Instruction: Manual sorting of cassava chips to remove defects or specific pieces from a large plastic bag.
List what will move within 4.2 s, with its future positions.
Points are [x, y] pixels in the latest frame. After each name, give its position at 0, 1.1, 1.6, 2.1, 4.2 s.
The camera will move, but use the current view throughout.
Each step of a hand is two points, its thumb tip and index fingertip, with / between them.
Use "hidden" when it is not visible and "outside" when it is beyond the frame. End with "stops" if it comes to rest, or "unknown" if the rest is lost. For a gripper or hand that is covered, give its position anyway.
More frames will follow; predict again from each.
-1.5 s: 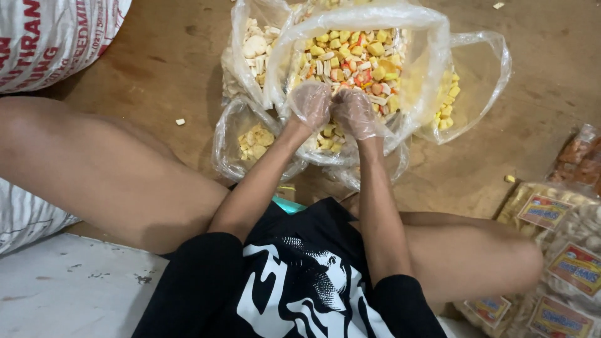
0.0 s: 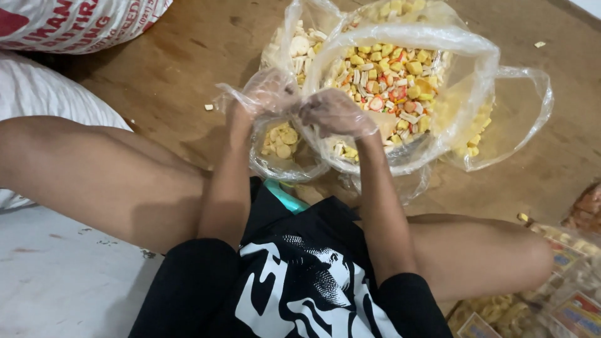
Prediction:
left hand: [276, 103]/[263, 102] [350, 112]/[348, 124] [366, 101]/[363, 88] [342, 74]/[341, 68] [353, 113]/[350, 124]
right hand: [303, 118]/[302, 123] [364, 117]/[361, 119] [364, 93]/[367, 95] [356, 63]/[358, 57] [358, 129]/[357, 126]

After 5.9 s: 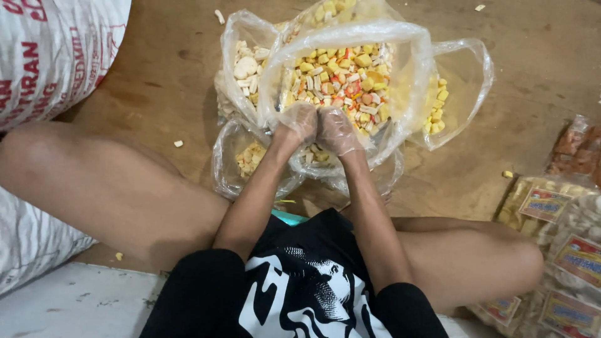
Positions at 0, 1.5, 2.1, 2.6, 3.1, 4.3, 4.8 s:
handful of yellow chips: hidden hidden hidden hidden hidden [398, 56] [510, 77]
left hand: [314, 122]/[315, 125] [492, 91]/[503, 78] [403, 107]/[405, 107] [356, 89]/[354, 84] [355, 86]/[357, 86] [406, 65]/[406, 48] [497, 82]/[519, 65]
right hand: [315, 130]/[316, 126] [557, 92]/[576, 80] [482, 132]/[488, 117] [439, 136]/[444, 119] [368, 115]/[369, 115] [443, 103]/[426, 76] [524, 102]/[525, 86]

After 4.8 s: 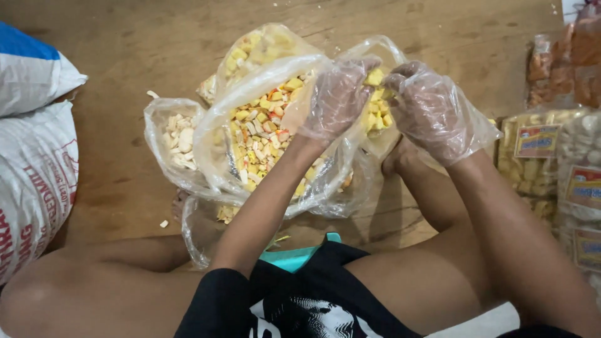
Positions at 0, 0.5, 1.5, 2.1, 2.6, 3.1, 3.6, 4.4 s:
left hand: [366, 87]/[375, 64] [352, 84]/[355, 65] [229, 119]/[228, 108] [219, 119]/[218, 121] [228, 118]/[231, 120] [256, 112]/[254, 111] [347, 84]/[343, 77] [344, 91]/[344, 80]
right hand: [394, 98]/[388, 83] [404, 91]/[391, 71] [258, 118]/[269, 125] [233, 117]/[239, 118] [223, 125]/[231, 126] [247, 117]/[257, 117] [347, 92]/[358, 94] [347, 82]/[365, 85]

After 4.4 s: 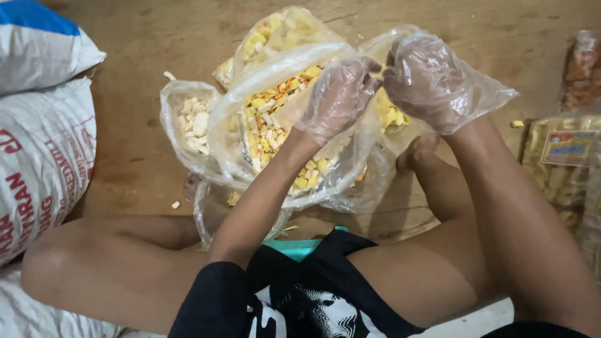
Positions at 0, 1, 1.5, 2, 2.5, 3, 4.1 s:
left hand: [375, 81]/[376, 69] [229, 128]/[232, 131] [259, 140]/[259, 143] [279, 145]/[275, 146] [278, 150]/[277, 151] [281, 152]/[276, 148] [283, 137]/[277, 136]
right hand: [379, 72]/[398, 76] [295, 117]/[309, 123] [291, 125]/[301, 133] [286, 127]/[291, 133] [285, 134]/[293, 131] [274, 133]/[281, 132] [276, 136]/[284, 134]

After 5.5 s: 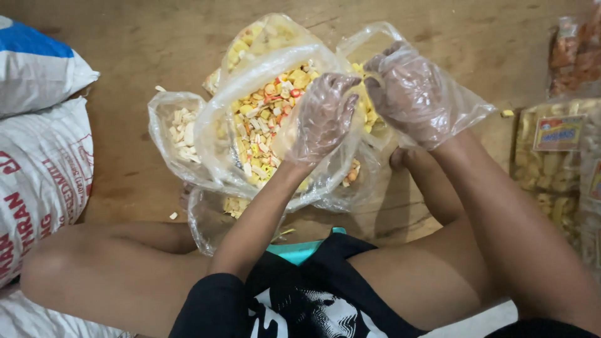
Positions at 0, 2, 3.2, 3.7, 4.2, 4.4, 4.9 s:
left hand: [352, 97]/[356, 81] [228, 118]/[227, 130] [385, 81]/[373, 53] [320, 106]/[321, 101] [275, 151]/[273, 142] [266, 154]/[264, 143] [295, 147]/[288, 140]
right hand: [373, 77]/[372, 68] [256, 127]/[251, 123] [397, 92]/[400, 78] [368, 102]/[364, 86] [300, 110]/[300, 109] [294, 107]/[296, 103] [298, 132]/[304, 132]

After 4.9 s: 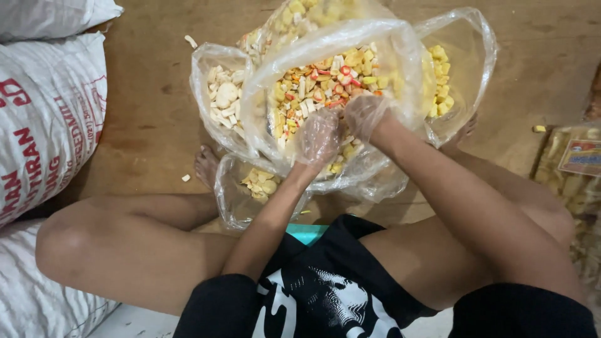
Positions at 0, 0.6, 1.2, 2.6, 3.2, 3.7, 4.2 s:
red and white chip: hidden hidden hidden hidden hidden [325, 91] [337, 102]
left hand: [345, 127]/[338, 119] [349, 127]/[350, 114] [454, 82]/[464, 59] [305, 103]/[302, 86] [318, 102]/[314, 96] [318, 97]/[317, 91] [336, 109]/[333, 108]
right hand: [351, 112]/[357, 114] [352, 119]/[354, 126] [471, 91]/[470, 103] [337, 83]/[341, 82] [325, 75]/[335, 74] [324, 96]/[330, 91] [344, 103]/[342, 100]

